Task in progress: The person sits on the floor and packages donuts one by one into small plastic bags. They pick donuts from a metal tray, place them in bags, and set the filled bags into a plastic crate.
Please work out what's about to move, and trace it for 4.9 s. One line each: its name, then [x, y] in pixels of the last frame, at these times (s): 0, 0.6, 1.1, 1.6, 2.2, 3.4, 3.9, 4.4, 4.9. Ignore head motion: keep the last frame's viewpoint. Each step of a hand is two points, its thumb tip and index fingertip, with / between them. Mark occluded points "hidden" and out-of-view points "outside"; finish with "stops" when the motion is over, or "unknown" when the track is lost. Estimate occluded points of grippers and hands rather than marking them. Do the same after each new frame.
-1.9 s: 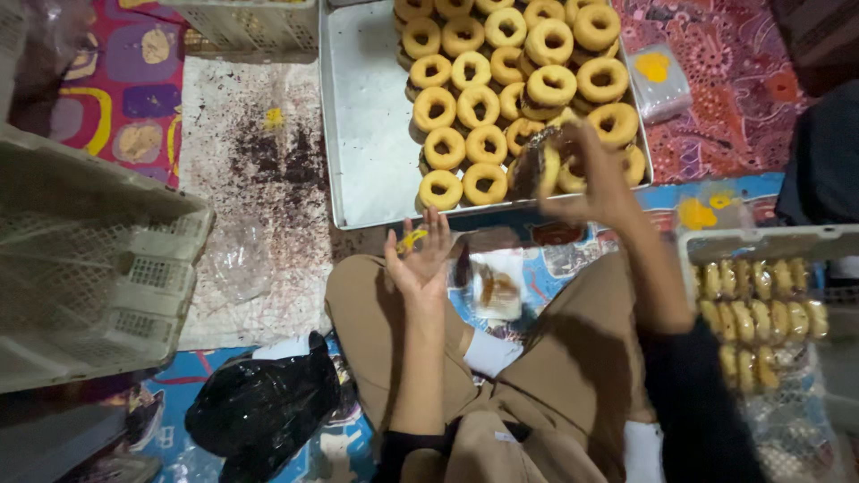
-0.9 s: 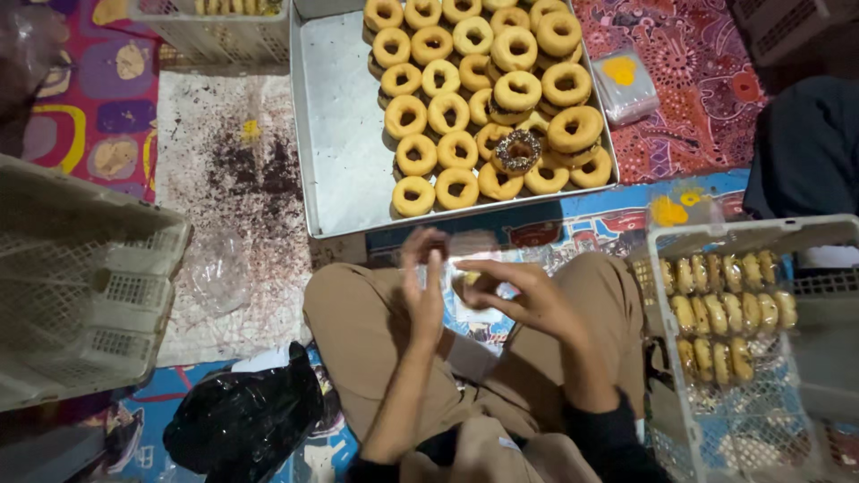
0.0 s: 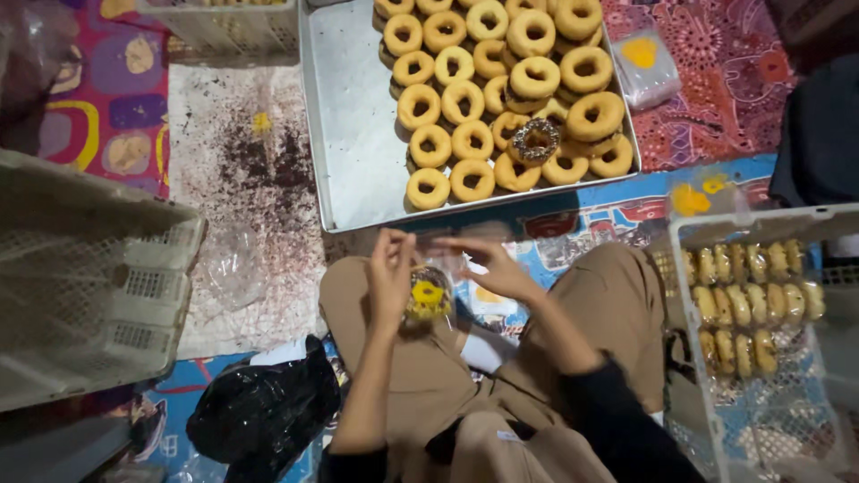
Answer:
chocolate sprinkle donut: [427, 298] [437, 257] stops
chocolate sprinkle donut: [595, 117] [595, 117] [595, 117] [586, 113] [520, 263] [454, 257] [505, 260] [540, 262] [434, 293]
clear bag with yellow logo: [427, 288] [437, 257] stops
clear bag with yellow logo: hidden [482, 287] [543, 232] [435, 245] [459, 245] [443, 253] [506, 253] [540, 262] [435, 290]
left hand: [411, 235]/[412, 241] [421, 250]/[417, 254] [529, 277]/[531, 272] [402, 233]/[421, 228] [430, 233]/[444, 217] [438, 255]/[450, 219] [454, 257]/[462, 235] [524, 298]/[524, 283] [414, 236]/[414, 237]
right hand: [465, 277]/[453, 245] [492, 267]/[491, 263] [526, 273]/[538, 237] [578, 118]/[577, 110] [516, 289]/[571, 233] [494, 278]/[527, 217] [512, 264]/[508, 212] [535, 304]/[537, 284] [488, 284]/[475, 238]

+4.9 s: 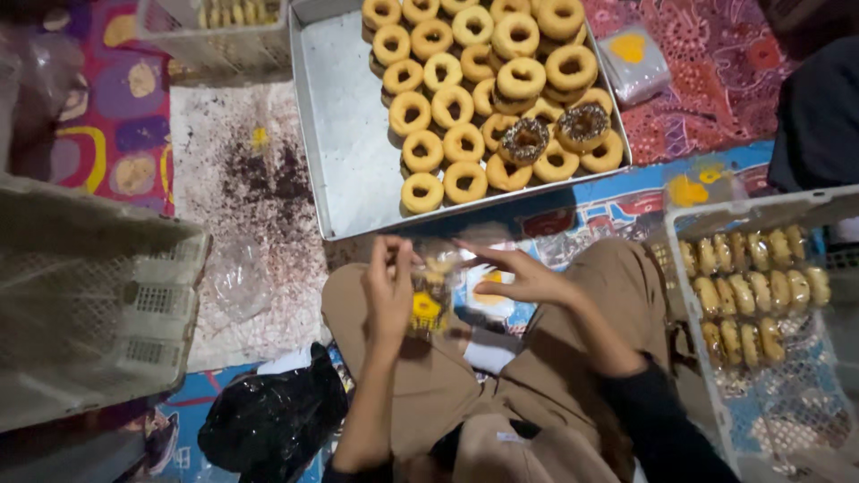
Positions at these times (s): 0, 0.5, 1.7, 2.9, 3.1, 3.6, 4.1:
chocolate sprinkle donut: [428, 298] [411, 297] [442, 246] stops
chocolate sprinkle donut: [523, 140] [523, 140] [520, 133] [477, 292] [502, 321] [455, 311] [408, 307]
clear bag with yellow logo: [428, 295] [411, 297] [442, 246] stops
clear bag with yellow logo: hidden [486, 287] [406, 252] [468, 281] [502, 314] [455, 308] [409, 307]
left hand: [407, 243]/[407, 244] [392, 297]/[383, 305] [377, 246]/[394, 237] [438, 260]/[453, 240] [478, 296]/[474, 285] [439, 312]/[435, 306] [391, 298]/[385, 311]
right hand: [485, 287]/[471, 242] [463, 284]/[464, 292] [534, 157]/[510, 100] [480, 309]/[458, 267] [521, 271]/[512, 233] [529, 261]/[523, 238] [428, 298]/[427, 303]

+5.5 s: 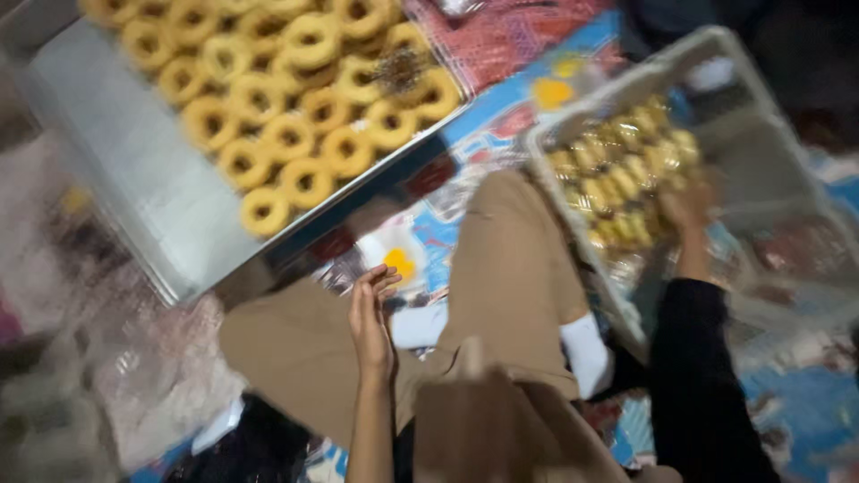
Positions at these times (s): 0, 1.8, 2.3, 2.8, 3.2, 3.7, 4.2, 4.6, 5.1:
chocolate sprinkle donut: [400, 74] [400, 74] [379, 220] [320, 324] [293, 355] [317, 328] [330, 362] [290, 443] [286, 389]
clear bag with yellow logo: [395, 260] [308, 272] [295, 275] [269, 309] [262, 343] [308, 325] [336, 345] [295, 426] [293, 381]
left hand: [366, 288]/[383, 271] [259, 281]/[270, 270] [246, 294]/[263, 253] [226, 339]/[207, 288] [260, 383]/[233, 281] [304, 338]/[290, 274] [359, 399]/[336, 397] [280, 419]/[268, 420] [292, 410]/[274, 410]
right hand: [655, 168]/[695, 150] [380, 261]/[358, 243] [383, 248]/[400, 196] [330, 358]/[328, 310] [337, 380]/[320, 347] [356, 348]/[350, 325] [387, 378]/[368, 374] [409, 256]/[412, 249] [340, 382]/[314, 382]

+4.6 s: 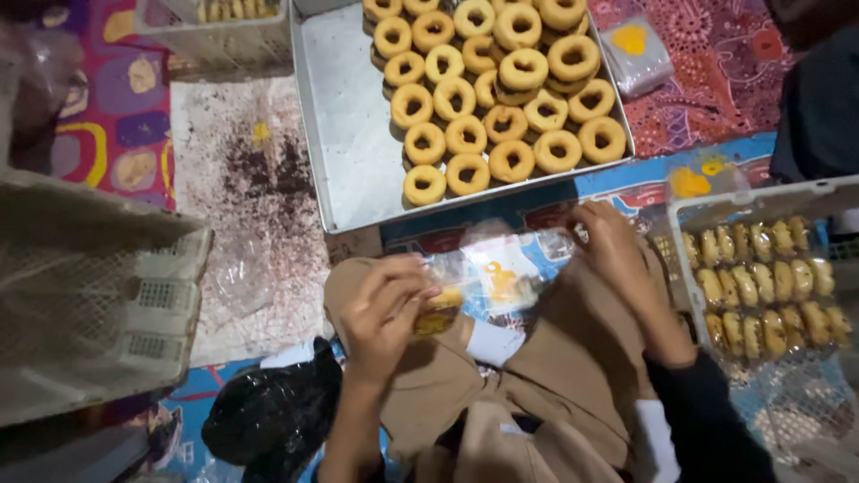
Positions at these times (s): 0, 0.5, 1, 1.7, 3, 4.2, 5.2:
chocolate sprinkle donut: [436, 309] [439, 272] [434, 267] [422, 294] [430, 258] stops
chocolate sprinkle donut: [424, 185] [424, 185] [424, 185] [424, 185] [424, 185] [410, 228] [502, 282]
clear bag with yellow logo: [436, 303] [440, 273] [436, 268] [423, 289] [430, 258] stops
clear bag with yellow logo: hidden hidden hidden hidden [490, 268] [395, 216] [505, 284]
left hand: [431, 290]/[426, 284] [438, 290]/[432, 280] [435, 293]/[428, 293] [405, 245]/[403, 246] [491, 252]/[488, 257] [372, 224]/[388, 196] [496, 301]/[489, 293]
right hand: [547, 237]/[552, 233] [463, 302]/[451, 286] [468, 309]/[446, 290] [452, 276]/[445, 257] [501, 278]/[497, 272] [437, 256]/[469, 201] [526, 283]/[511, 271]

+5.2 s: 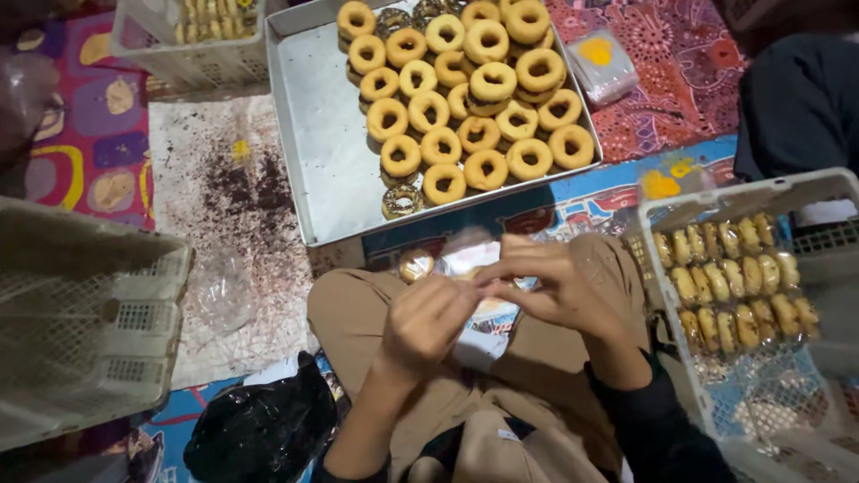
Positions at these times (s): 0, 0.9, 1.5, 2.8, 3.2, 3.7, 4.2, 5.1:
chocolate sprinkle donut: [481, 278] [399, 315] [415, 261] [415, 261] [415, 261] [415, 261] [415, 261] [735, 332]
chocolate sprinkle donut: [444, 184] [444, 184] [444, 184] [385, 249] [466, 301] [413, 305] [403, 324] [748, 335]
clear bag with yellow logo: [481, 278] [399, 314] [415, 261] [415, 261] [415, 261] [415, 261] [415, 261] [735, 332]
clear bag with yellow logo: hidden [487, 291] [488, 285] [362, 246] [465, 294] [412, 302] [403, 324] [753, 331]
left hand: [479, 299]/[471, 291] [376, 318]/[370, 322] [484, 271]/[489, 266] [370, 240]/[370, 206] [436, 271]/[430, 262] [395, 280]/[390, 272] [381, 322]/[371, 336] [556, 305]/[558, 276]
right hand: [507, 281]/[492, 270] [424, 314]/[423, 323] [495, 289]/[489, 280] [409, 267]/[417, 213] [466, 254]/[448, 219] [547, 251]/[550, 223] [420, 318]/[420, 331] [692, 347]/[753, 330]

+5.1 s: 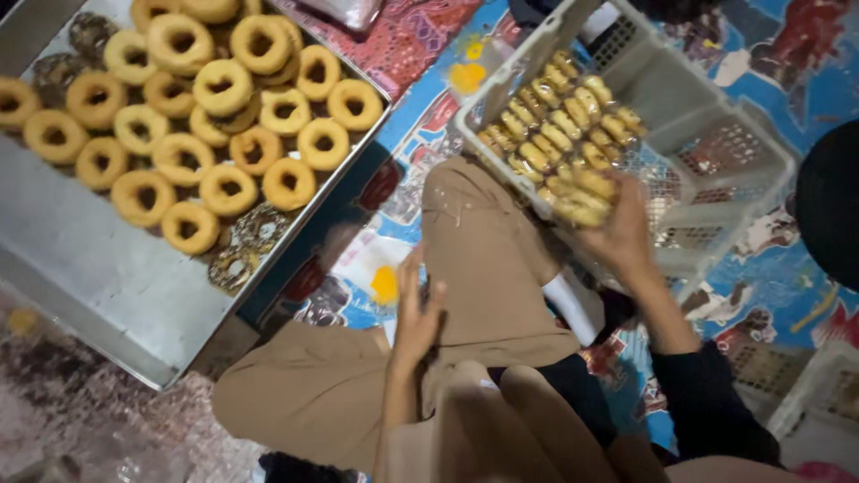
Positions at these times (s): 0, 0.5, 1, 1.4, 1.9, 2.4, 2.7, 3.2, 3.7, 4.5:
chocolate sprinkle donut: [289, 184] [289, 184] [289, 184] [289, 184] [289, 184] [302, 281] [227, 364] [254, 401] [279, 362] [292, 425]
clear bag with yellow logo: [381, 278] [381, 278] [381, 278] [374, 287] [276, 329] [240, 344] [203, 376] [205, 442] [271, 377] [290, 438]
left hand: [433, 284]/[418, 252] [314, 312]/[330, 296] [295, 355]/[237, 375] [357, 334]/[333, 329] [255, 356]/[254, 328] [202, 364]/[204, 334] [184, 425]/[176, 357] [237, 463]/[191, 398] [263, 383]/[249, 343] [297, 458]/[280, 464]
right hand: [560, 231]/[593, 187] [570, 224]/[585, 190] [416, 256]/[410, 241] [369, 283]/[372, 281] [320, 332]/[300, 309] [308, 299]/[294, 235] [272, 380]/[233, 316] [286, 408]/[265, 313] [288, 385]/[264, 317] [356, 332]/[344, 344]

